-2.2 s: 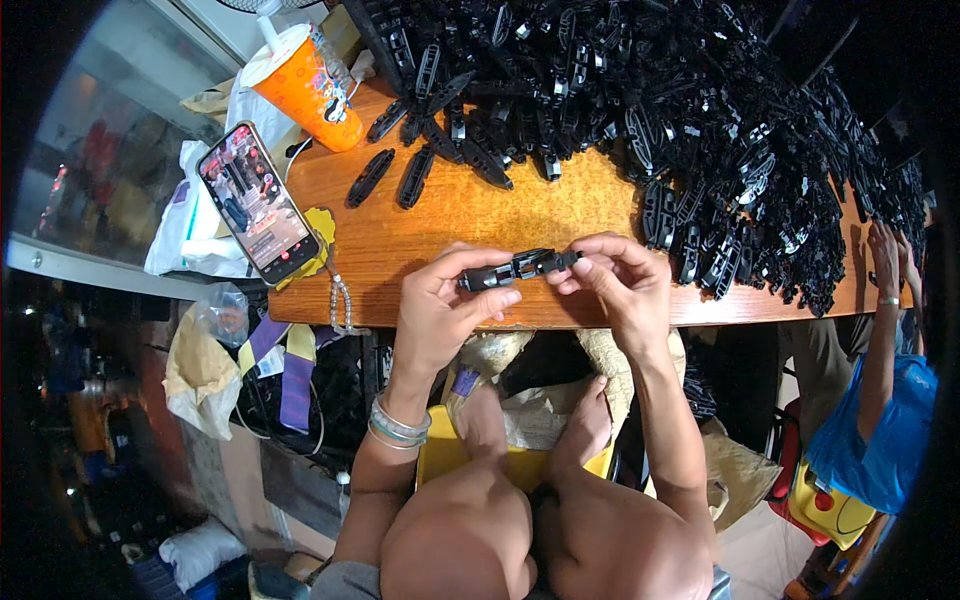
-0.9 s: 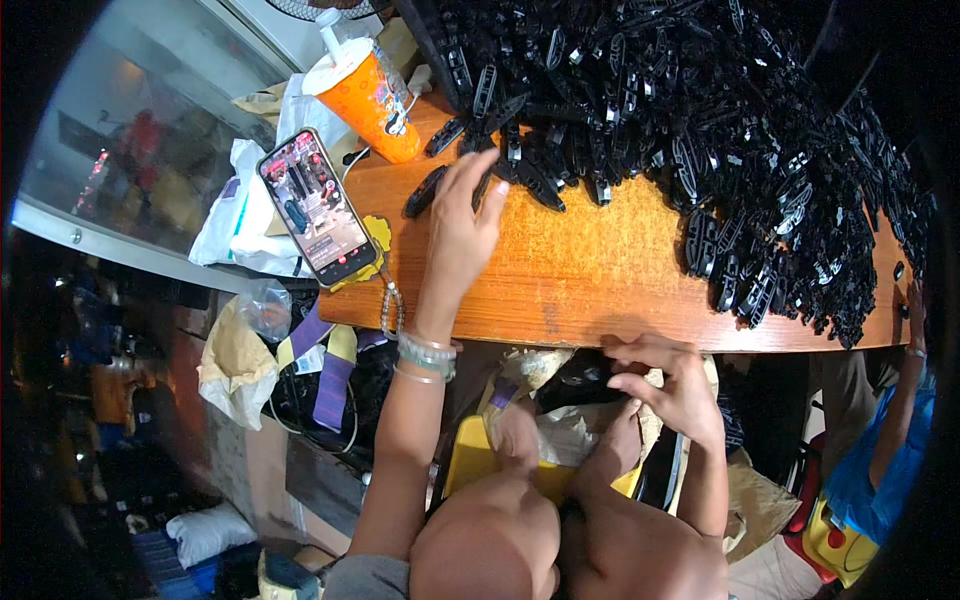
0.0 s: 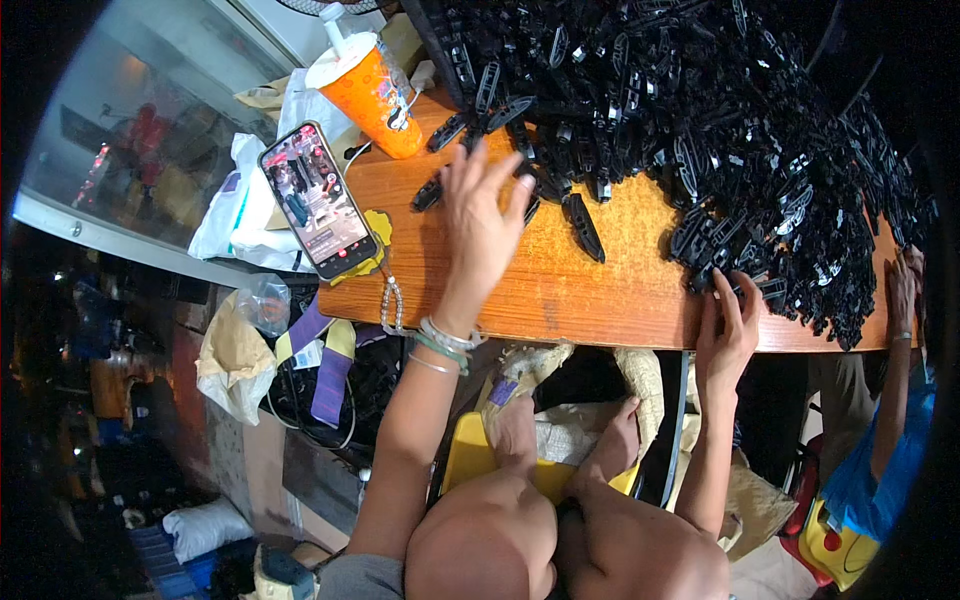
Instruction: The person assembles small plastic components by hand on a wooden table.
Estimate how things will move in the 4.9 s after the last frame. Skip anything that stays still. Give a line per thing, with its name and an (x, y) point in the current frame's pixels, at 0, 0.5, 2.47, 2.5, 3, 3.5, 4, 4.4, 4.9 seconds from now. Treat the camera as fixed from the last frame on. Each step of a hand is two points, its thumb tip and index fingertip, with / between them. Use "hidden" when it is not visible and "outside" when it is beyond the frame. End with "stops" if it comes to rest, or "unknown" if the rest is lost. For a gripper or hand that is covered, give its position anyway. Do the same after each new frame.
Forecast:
black plastic buckle: hidden hidden hidden hidden (508, 126) (537, 185) (591, 292) (623, 311) (601, 330)
small black plastic lever: hidden hidden hidden hidden hidden (718, 202) (669, 247) (643, 296) (629, 328)
black plastic buckle frame: hidden (761, 287) (725, 295) stops
left hand: (531, 184)/(516, 157) (529, 184)/(509, 159) (626, 184)/(611, 141) (630, 194)/(614, 148) (490, 133)/(507, 106) (564, 201)/(548, 175) (593, 306)/(593, 278) (610, 321)/(606, 271) (610, 348)/(611, 319)
right hand: (713, 296)/(719, 271) (740, 310)/(748, 288) (559, 315)/(591, 243) (560, 314)/(592, 243) (563, 323)/(586, 273) (720, 200)/(721, 184) (678, 257)/(675, 238) (653, 305)/(650, 297) (639, 343)/(647, 333)

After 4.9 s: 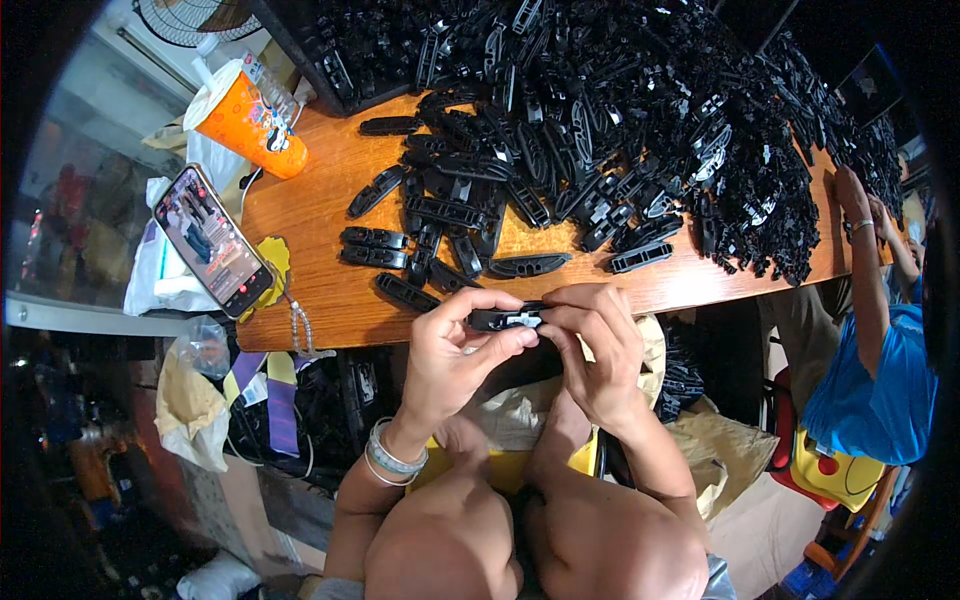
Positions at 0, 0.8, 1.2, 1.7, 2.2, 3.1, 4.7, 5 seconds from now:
black plastic buckle: (528, 265) (537, 260) (524, 221) (532, 302) (531, 297) (524, 338) hidden hidden
black plastic buckle: hidden hidden hidden hidden hidden hidden (563, 251) (500, 237)
small black plastic lever: hidden hidden (614, 197) (560, 297) (574, 295) hidden hidden hidden
left hand: (521, 335)/(516, 304) (521, 273)/(525, 251) (520, 245)/(512, 233) (539, 322)/(539, 282) (535, 323)/(534, 286) (525, 352)/(522, 327) (552, 258)/(547, 238) (492, 256)/(484, 235)
right hand: (552, 324)/(556, 312) (609, 224)/(602, 205) (626, 204)/(629, 194) (565, 307)/(568, 292) (591, 307)/(601, 293) (542, 363)/(553, 331) (607, 222)/(602, 211) (603, 234)/(605, 225)

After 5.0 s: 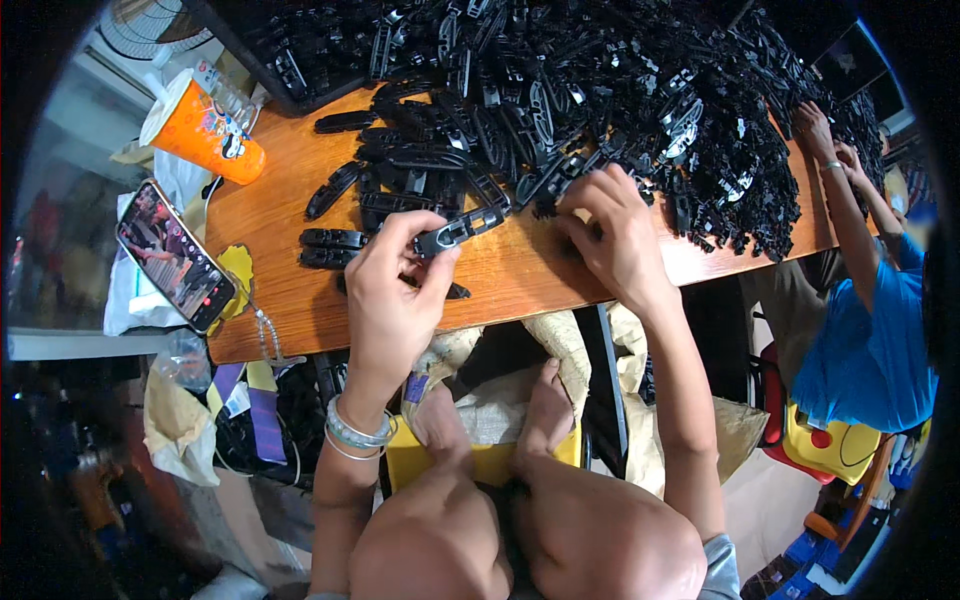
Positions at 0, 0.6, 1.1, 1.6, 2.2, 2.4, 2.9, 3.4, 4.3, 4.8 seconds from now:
black plastic buckle: (461, 229) (503, 278) (483, 302) (508, 336) hidden hidden hidden hidden hidden hidden
black plastic buckle: (398, 202) (398, 202) (398, 202) (398, 202) (406, 206) (397, 203) (423, 258) (456, 281) (497, 333) hidden
left hand: (454, 250)/(443, 229) (502, 313)/(494, 275) (499, 314)/(492, 285) (502, 344)/(512, 321) (389, 218)/(397, 187) (395, 219)/(393, 188) (457, 265)/(433, 240) (476, 289)/(465, 264) (496, 347)/(501, 326) (505, 369)/(500, 370)
right hand: (571, 219)/(573, 210) (543, 280)/(548, 257) (534, 312)/(522, 292) (537, 350)/(530, 319) (572, 261)/(574, 230) (551, 249)/(552, 223) (559, 224)/(552, 216) (564, 225)/(567, 213) (518, 345)/(516, 311) (548, 338)/(537, 330)

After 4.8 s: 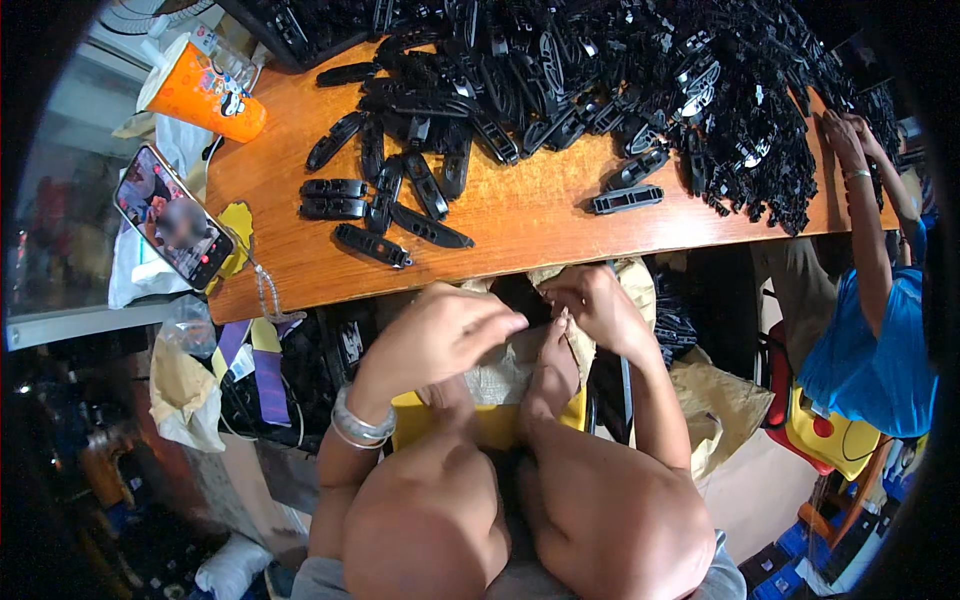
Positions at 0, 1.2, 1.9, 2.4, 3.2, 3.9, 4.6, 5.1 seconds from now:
black plastic buckle: hidden hidden hidden hidden hidden hidden (608, 30) (614, 145)
beige woven sack: (507, 360) (506, 322) (544, 331) stops
left hand: (512, 325)/(507, 327) (390, 308)/(385, 312) (506, 343)/(512, 320) (691, 232)/(726, 163) (630, 226)/(633, 125) (644, 134)/(631, 71) (616, 29)/(594, 20) (617, 152)/(610, 119)
right hand: (558, 297)/(547, 288) (629, 297)/(628, 281) (693, 287)/(696, 266) (718, 106)/(741, 90) (616, 104)/(636, 84) (704, 181)/(711, 150) (711, 180)/(714, 147) (714, 183)/(718, 171)

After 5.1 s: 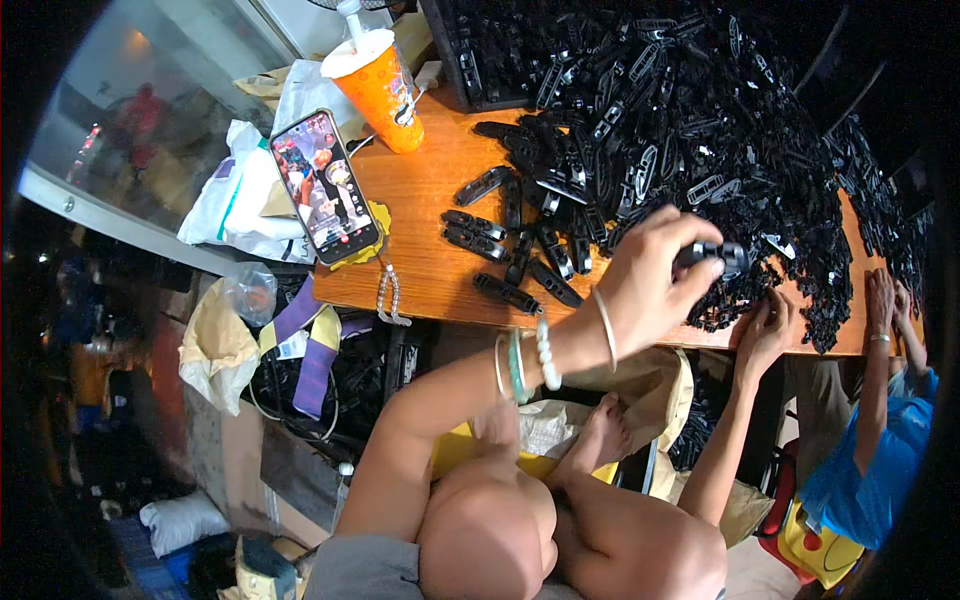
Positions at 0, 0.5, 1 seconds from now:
black plastic buckle: (711, 258) (650, 350) (662, 374)
left hand: (712, 264)/(712, 240) (652, 362)/(656, 339) (660, 389)/(666, 364)

